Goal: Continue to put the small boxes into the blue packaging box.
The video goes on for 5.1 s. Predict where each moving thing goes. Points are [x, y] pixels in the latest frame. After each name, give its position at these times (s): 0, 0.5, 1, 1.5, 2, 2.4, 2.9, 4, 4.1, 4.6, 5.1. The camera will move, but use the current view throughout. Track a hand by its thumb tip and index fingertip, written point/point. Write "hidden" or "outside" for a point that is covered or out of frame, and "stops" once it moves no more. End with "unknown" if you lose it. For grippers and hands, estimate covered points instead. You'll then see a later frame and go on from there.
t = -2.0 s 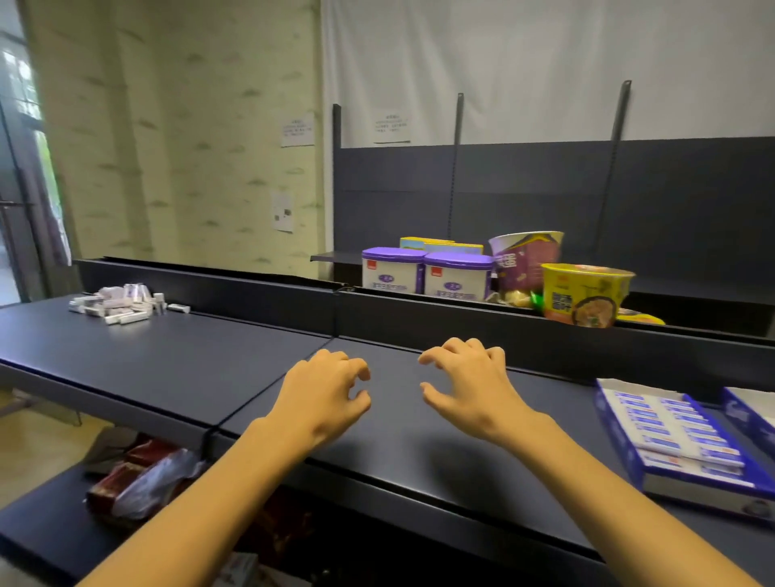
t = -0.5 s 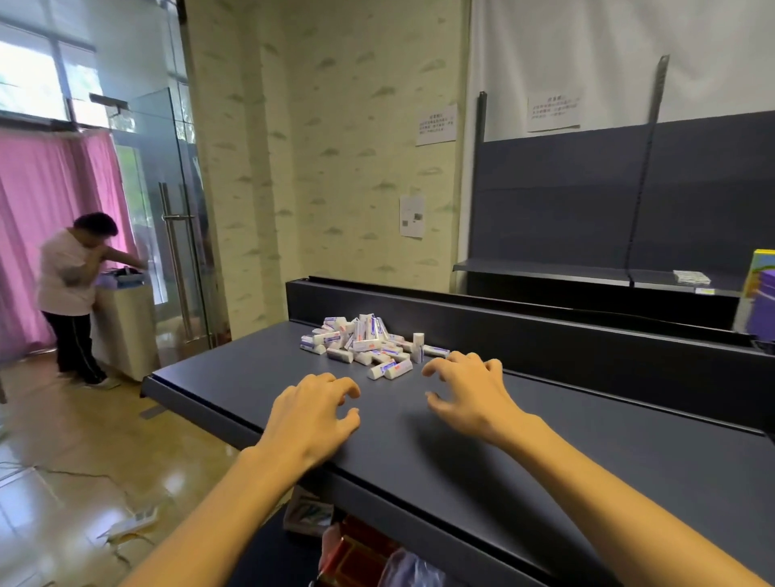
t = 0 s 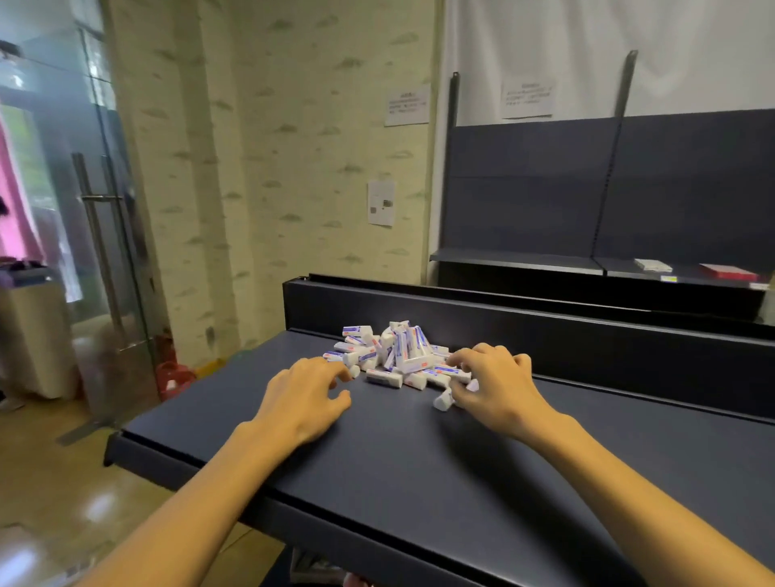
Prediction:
small white and blue box: hidden [356, 350] [351, 353] [341, 348] [339, 348] [330, 350] [367, 380] outside outside outside outside
small white and blue box: [384, 378] [384, 378] [377, 373] [380, 374] [372, 377] [373, 372] [418, 408] outside outside outside outside
left hand: [349, 385]/[352, 371] [352, 352]/[352, 340] [348, 351]/[352, 344] [336, 345]/[339, 339] [336, 352]/[338, 347] [328, 354]/[327, 346] [363, 378]/[364, 379] outside outside outside outside
right hand: [451, 373]/[443, 356] [390, 369]/[392, 353] [365, 368]/[376, 364] [368, 373]/[368, 359] [374, 381]/[360, 356] [363, 380]/[364, 364] [403, 416]/[410, 397] outside outside outside outside

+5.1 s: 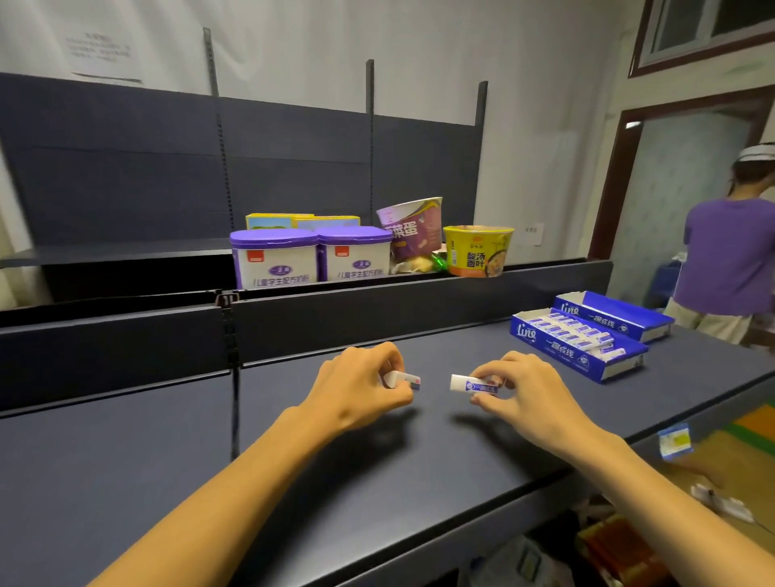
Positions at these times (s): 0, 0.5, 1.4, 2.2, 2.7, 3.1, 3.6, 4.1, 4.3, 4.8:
small white and blue box: [403, 380] [516, 365] [566, 336] [594, 325] [605, 348] [608, 348] [610, 349] [610, 349] [610, 349] hidden
small white and blue box: [473, 385] [567, 359] [588, 325] [609, 315] [617, 326] [624, 338] [624, 343] [624, 343] [624, 343] hidden
left hand: [410, 386]/[399, 379] [528, 367]/[508, 369] [564, 339]/[550, 336] [587, 330]/[577, 321] [601, 348]/[584, 341] [594, 342]/[577, 332] [568, 334]/[553, 322] [514, 381]/[489, 366] [465, 423]/[435, 405] outside
right hand: [468, 396]/[468, 374] [559, 374]/[553, 355] [580, 334]/[573, 317] [602, 327]/[592, 313] [611, 335]/[595, 323] [617, 344]/[597, 332] [599, 331]/[580, 319] [542, 353]/[515, 334] [502, 389]/[470, 363] [289, 542]/[252, 488]

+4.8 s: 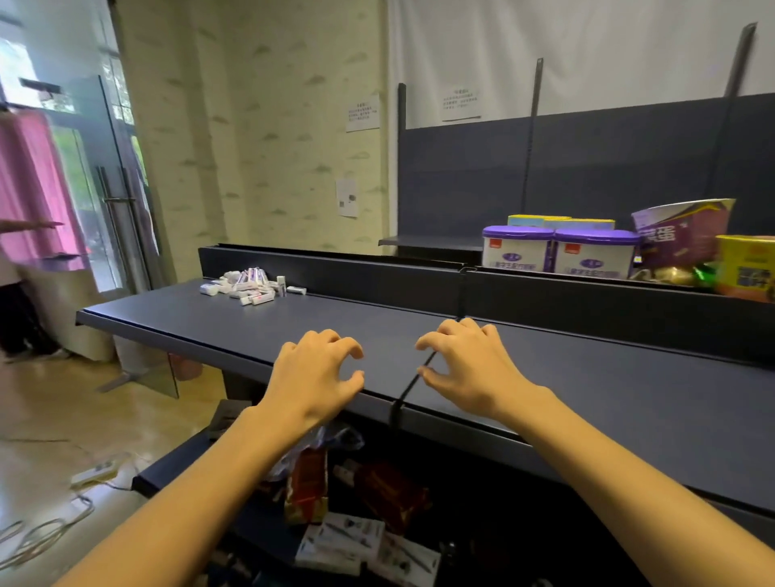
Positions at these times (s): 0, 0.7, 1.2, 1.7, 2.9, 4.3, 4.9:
small white and blue box: hidden hidden [205, 291] [205, 291] [206, 292] [197, 296] [245, 320]
small white and blue box: hidden hidden [242, 286] [242, 286] [239, 289] [211, 297] [270, 337]
left hand: [366, 365]/[364, 347] [251, 326]/[255, 313] [201, 308]/[207, 300] [192, 300]/[199, 295] [206, 288]/[213, 286] [197, 298]/[199, 296] [247, 323]/[249, 322]
right hand: [415, 361]/[411, 336] [288, 323]/[295, 308] [244, 303]/[252, 292] [222, 296]/[231, 293] [233, 287]/[239, 283] [199, 297]/[208, 297] [254, 336]/[266, 334]

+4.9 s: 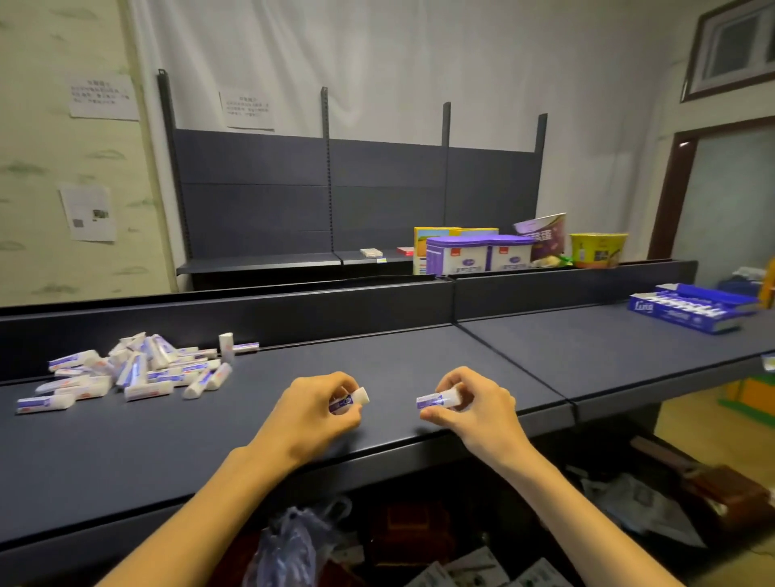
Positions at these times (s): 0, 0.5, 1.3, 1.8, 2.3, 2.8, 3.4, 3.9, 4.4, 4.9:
small white and blue box: [349, 399] [486, 379] [594, 334] [653, 330] [712, 322] [700, 299] [710, 302] [715, 312] stops
small white and blue box: [438, 399] [559, 383] [640, 342] [687, 336] [750, 326] [732, 306] [714, 304] [718, 308] [721, 311] [718, 316]
left hand: [365, 401]/[360, 399] [501, 380]/[493, 376] [608, 336]/[596, 335] [655, 338]/[655, 328] [715, 325]/[718, 323] [695, 301]/[699, 287] [714, 309]/[698, 297] [721, 311]/[701, 308] stops
right hand: [415, 409]/[439, 397] [546, 377]/[542, 376] [628, 332]/[628, 333] [694, 336]/[686, 325] [759, 331]/[751, 318] [742, 309]/[734, 299] [726, 307]/[713, 298] [730, 306]/[714, 298] [734, 308]/[716, 301] [730, 312]/[712, 307]

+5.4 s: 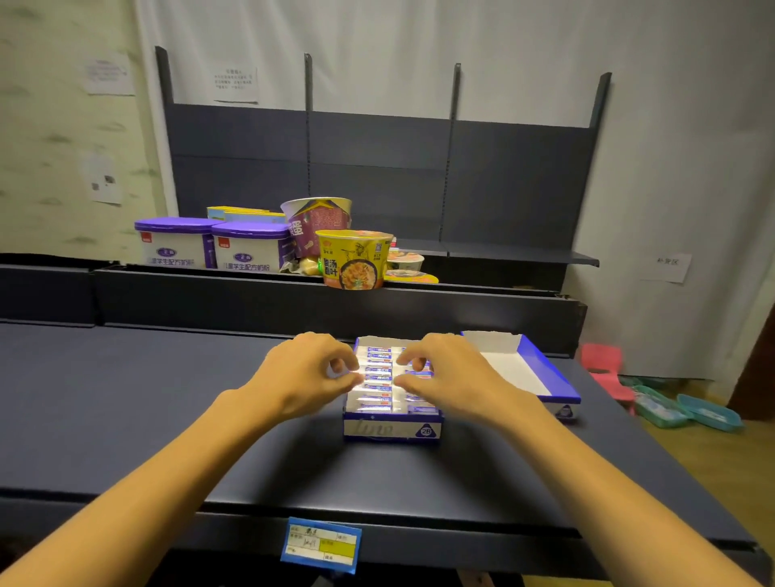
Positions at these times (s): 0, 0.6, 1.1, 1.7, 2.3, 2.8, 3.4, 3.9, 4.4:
left hand: [366, 374]/[361, 361] [124, 419]/[130, 392] outside outside outside outside outside outside outside
right hand: [392, 376]/[395, 354] [206, 403]/[209, 367] outside outside outside outside outside outside outside

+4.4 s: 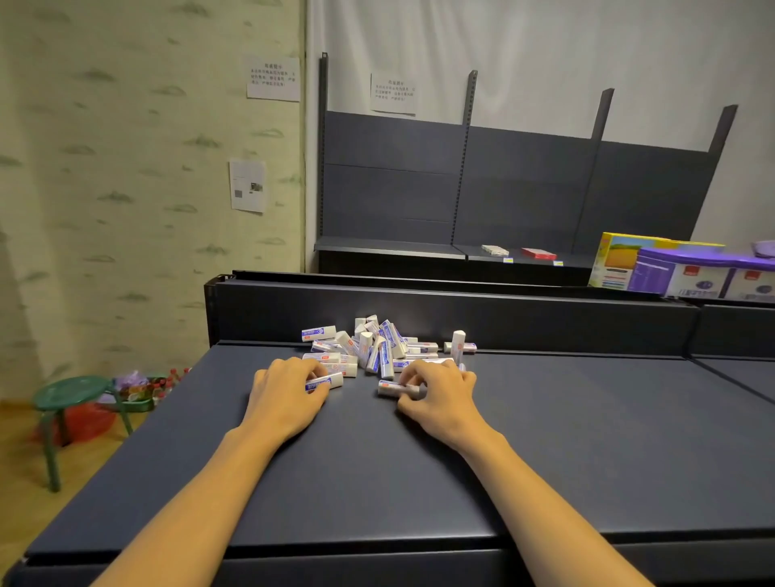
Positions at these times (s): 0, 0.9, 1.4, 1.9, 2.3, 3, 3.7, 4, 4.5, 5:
small white and blue box: [325, 381] [343, 375] [392, 371] [573, 386] outside outside outside outside outside outside
small white and blue box: [400, 390] [442, 379] [486, 405] [693, 435] outside outside outside outside outside outside
left hand: [327, 373]/[326, 368] [347, 379]/[348, 363] [394, 386]/[397, 357] [599, 414]/[593, 387] outside outside outside outside outside outside
right hand: [405, 390]/[400, 383] [419, 381]/[419, 361] [487, 411]/[480, 391] [697, 447]/[695, 427] outside outside outside outside outside outside

